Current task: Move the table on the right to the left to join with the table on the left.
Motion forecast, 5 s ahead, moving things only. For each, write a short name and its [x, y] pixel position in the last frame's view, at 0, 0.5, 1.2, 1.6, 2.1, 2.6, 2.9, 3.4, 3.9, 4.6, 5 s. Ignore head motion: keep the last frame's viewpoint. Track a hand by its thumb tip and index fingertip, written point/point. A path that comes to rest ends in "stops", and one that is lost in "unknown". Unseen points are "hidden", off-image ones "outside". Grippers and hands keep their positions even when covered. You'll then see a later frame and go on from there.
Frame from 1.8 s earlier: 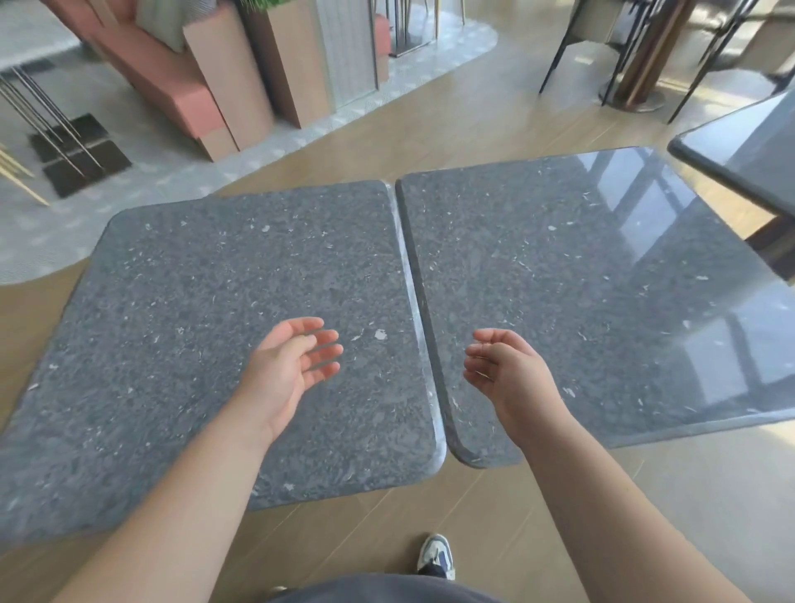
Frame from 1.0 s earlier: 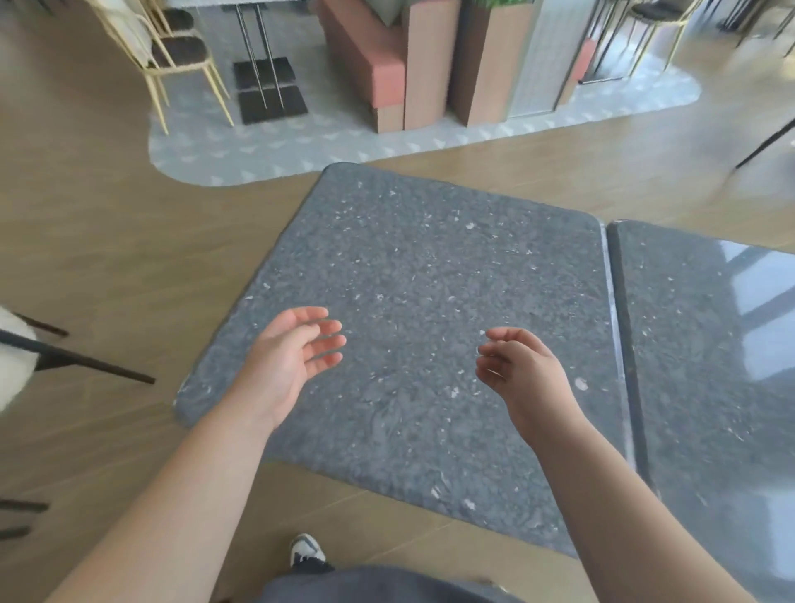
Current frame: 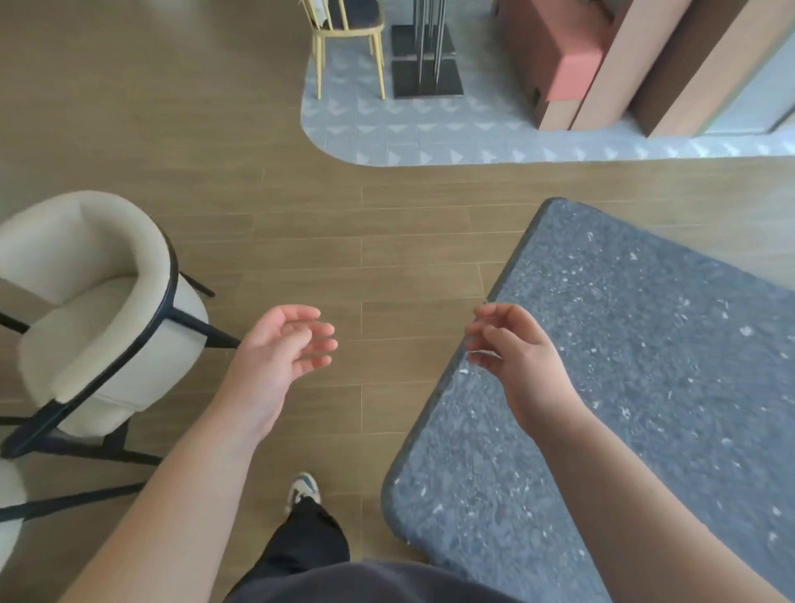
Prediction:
left hand: [302, 331]/[317, 317] [199, 167]/[211, 156] outside outside outside outside outside outside outside outside outside
right hand: [487, 331]/[474, 315] [326, 196]/[317, 176] [525, 16]/outside outside outside outside outside outside outside outside outside

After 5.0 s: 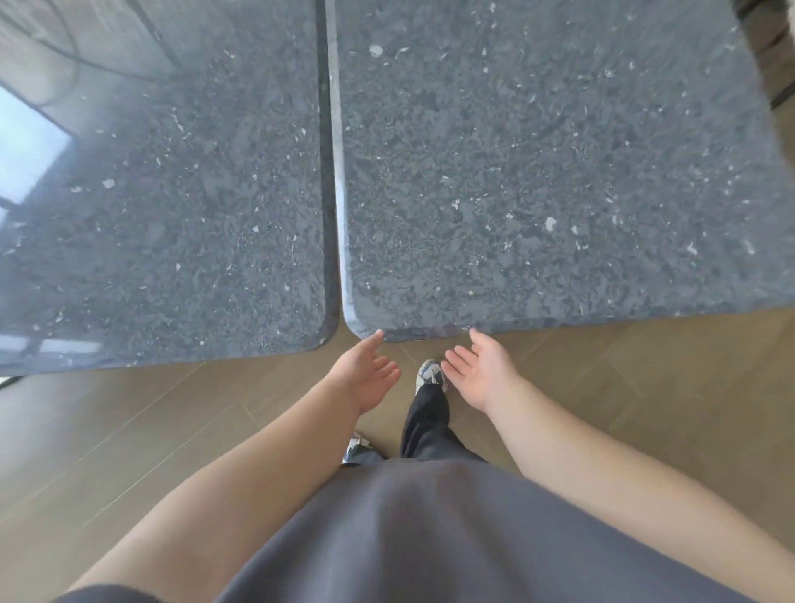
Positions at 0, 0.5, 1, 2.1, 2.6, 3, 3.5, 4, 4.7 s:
left hand: [384, 332]/[377, 356] [377, 303]/[388, 314] [387, 306]/[394, 313] [383, 316]/[388, 316] [356, 381]/[349, 371] [315, 426]/[325, 413] [385, 364]/[390, 368] [426, 298]/[439, 302] [426, 302]/[431, 309]
right hand: [467, 332]/[463, 344] [489, 297]/[469, 312] [492, 294]/[469, 306] [489, 297]/[471, 312] [470, 314]/[461, 328] [448, 370]/[429, 371] [510, 342]/[496, 346] [581, 294]/[574, 293] [598, 291]/[586, 294]

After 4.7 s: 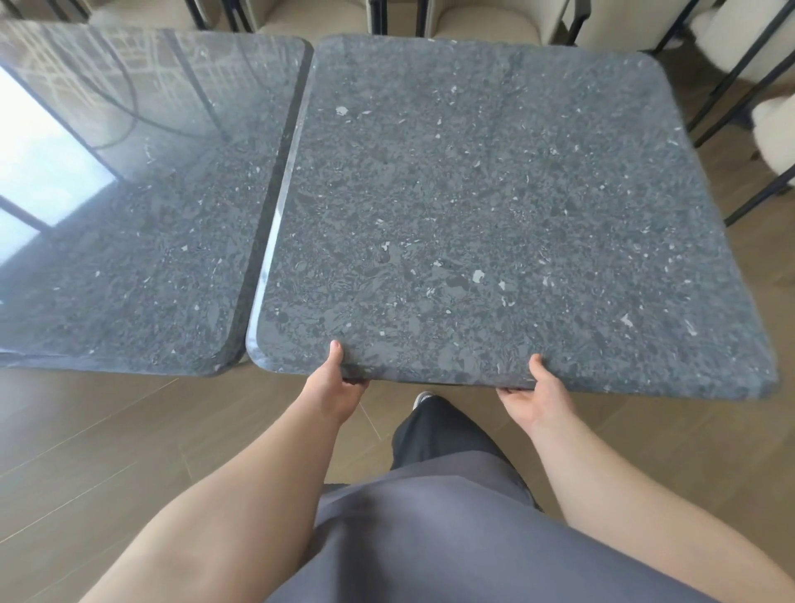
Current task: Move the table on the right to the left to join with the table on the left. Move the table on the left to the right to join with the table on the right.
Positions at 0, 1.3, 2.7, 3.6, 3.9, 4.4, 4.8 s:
left hand: [340, 338]/[352, 349] [336, 378]/[347, 378] [122, 421]/[130, 395] outside outside outside outside
right hand: [525, 350]/[516, 354] [526, 368]/[518, 374] [368, 331]/[350, 321] outside outside outside outside

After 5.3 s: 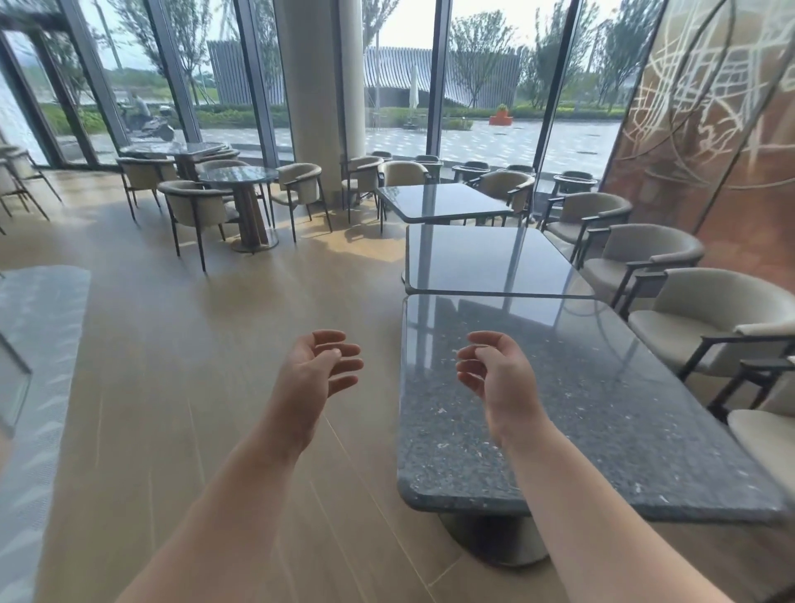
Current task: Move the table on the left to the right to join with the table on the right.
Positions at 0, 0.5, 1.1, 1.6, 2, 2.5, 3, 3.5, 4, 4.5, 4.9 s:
left hand: [331, 354]/[342, 341] [374, 357]/[386, 344] [627, 372]/[642, 360] [740, 354]/[752, 343] [772, 330]/[783, 320] outside outside [742, 351]/[744, 341] [673, 371]/[670, 360] [696, 376]/[687, 369] [693, 384]/[694, 388]
right hand: [480, 353]/[469, 339] [517, 370]/[507, 356] outside/[792, 386] outside outside outside outside outside [695, 329]/[687, 327] [654, 328]/[648, 330] [649, 335]/[645, 343]

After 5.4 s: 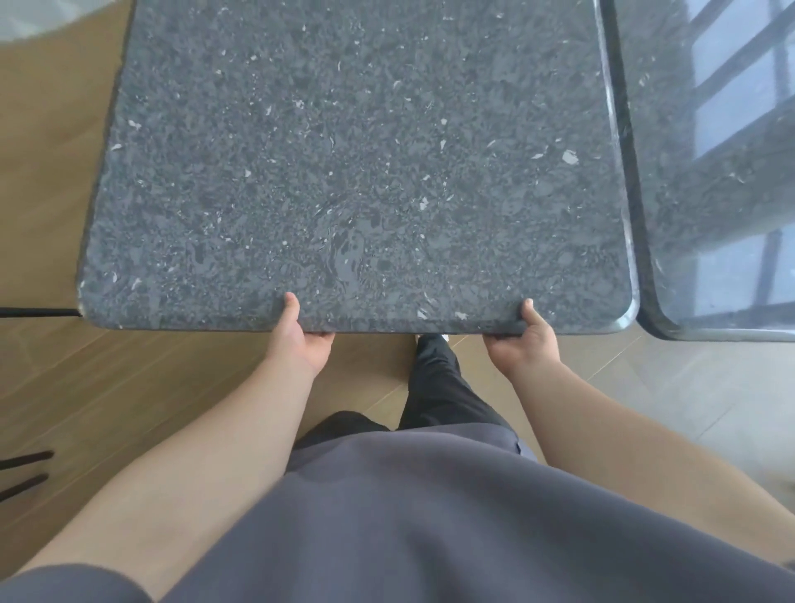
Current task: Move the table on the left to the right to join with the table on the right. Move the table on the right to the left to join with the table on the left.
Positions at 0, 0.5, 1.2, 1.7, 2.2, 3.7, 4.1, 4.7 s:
left hand: [297, 289]/[308, 297] [299, 290]/[311, 298] [297, 290]/[311, 297] [299, 293]/[309, 301] [298, 292]/[312, 301] [282, 313]/[296, 323] [180, 268]/[194, 260] [205, 126]/[225, 125]

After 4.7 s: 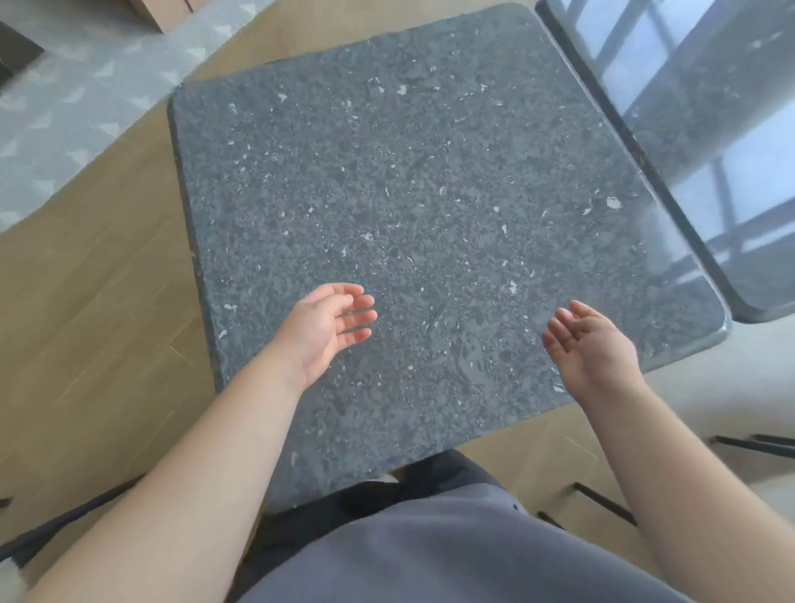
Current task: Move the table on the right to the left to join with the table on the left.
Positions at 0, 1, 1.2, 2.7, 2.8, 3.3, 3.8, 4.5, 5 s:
left hand: [346, 303]/[362, 296] [202, 419]/[228, 428] [157, 413]/[184, 419] outside outside outside outside outside outside
right hand: [572, 327]/[567, 307] outside outside outside outside outside outside outside outside

